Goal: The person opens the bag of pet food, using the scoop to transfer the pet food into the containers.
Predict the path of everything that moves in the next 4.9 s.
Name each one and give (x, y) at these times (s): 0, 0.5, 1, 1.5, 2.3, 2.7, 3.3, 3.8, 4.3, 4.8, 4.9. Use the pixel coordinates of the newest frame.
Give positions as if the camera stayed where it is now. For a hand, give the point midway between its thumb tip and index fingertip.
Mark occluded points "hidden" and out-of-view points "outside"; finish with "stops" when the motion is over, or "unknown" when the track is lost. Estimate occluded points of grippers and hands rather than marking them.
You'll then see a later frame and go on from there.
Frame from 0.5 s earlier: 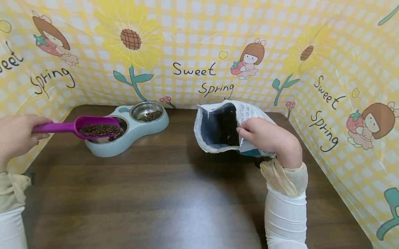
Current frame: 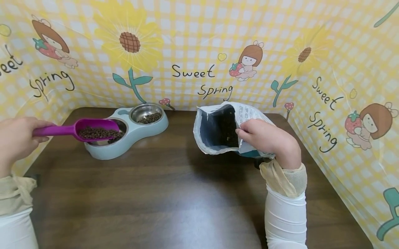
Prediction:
purple plastic scoop: (84, 129) (81, 129) (80, 129) (81, 125) (82, 122) (87, 117) (114, 116) (147, 121) (192, 129) (207, 125) (209, 125)
left hand: (45, 132) (42, 131) (43, 128) (46, 122) (39, 124) (44, 116) (77, 125) (113, 130) (156, 133) (178, 127) (181, 127)

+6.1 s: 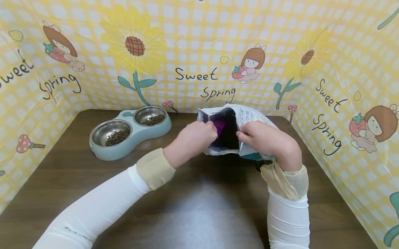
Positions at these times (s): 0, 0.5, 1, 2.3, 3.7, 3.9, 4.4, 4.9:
purple plastic scoop: (218, 129) (216, 135) (214, 137) (216, 133) (210, 131) (208, 131) stops
left hand: (203, 131) (200, 138) (200, 141) (194, 136) (182, 135) (180, 136) (179, 136) (177, 136)

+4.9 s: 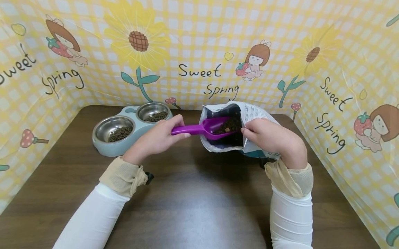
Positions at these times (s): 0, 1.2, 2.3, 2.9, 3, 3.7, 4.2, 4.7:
purple plastic scoop: (209, 129) (198, 126) (151, 115) (116, 115) (111, 115) (91, 123) (87, 125) (86, 127)
left hand: (180, 133) (166, 132) (115, 125) (79, 126) (74, 127) (56, 130) stops

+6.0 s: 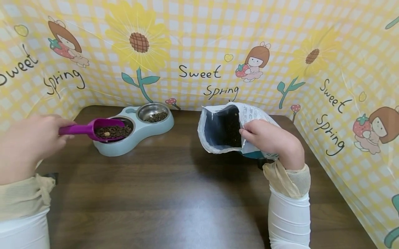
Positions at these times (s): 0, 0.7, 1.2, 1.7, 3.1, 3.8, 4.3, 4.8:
purple plastic scoop: (95, 129) (96, 124) (96, 121) (95, 120) (150, 115) (160, 129) (162, 133) (162, 136)
left hand: (70, 130) (69, 126) (65, 124) (64, 122) (125, 126) (136, 137) (138, 141) (137, 147)

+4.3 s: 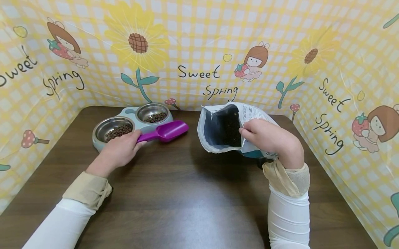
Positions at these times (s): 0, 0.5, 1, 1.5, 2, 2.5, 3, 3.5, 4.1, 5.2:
teal and white pet food bag: (239, 131) (239, 131) (239, 131) (239, 131) (239, 130) (239, 130) (241, 130) (248, 125) (257, 114) (253, 112)
left hand: (138, 141) (137, 147) (136, 152) (136, 155) (141, 139) (187, 126) (197, 124) (208, 110) (223, 86) (235, 68)
right hand: (237, 137) (237, 137) (238, 137) (237, 137) (237, 137) (238, 137) (240, 134) (256, 119) (280, 95) (274, 95)

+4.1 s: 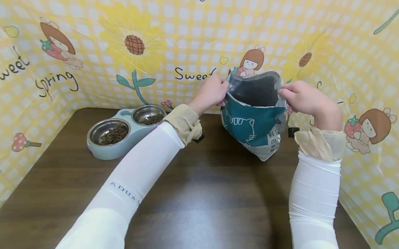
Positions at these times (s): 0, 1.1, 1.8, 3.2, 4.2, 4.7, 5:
left hand: (220, 88) (232, 71) (229, 72) (232, 77) (239, 81) (244, 85) (247, 85)
right hand: (275, 97) (270, 97) (274, 104) (278, 102) (272, 99) (266, 95) (266, 94)

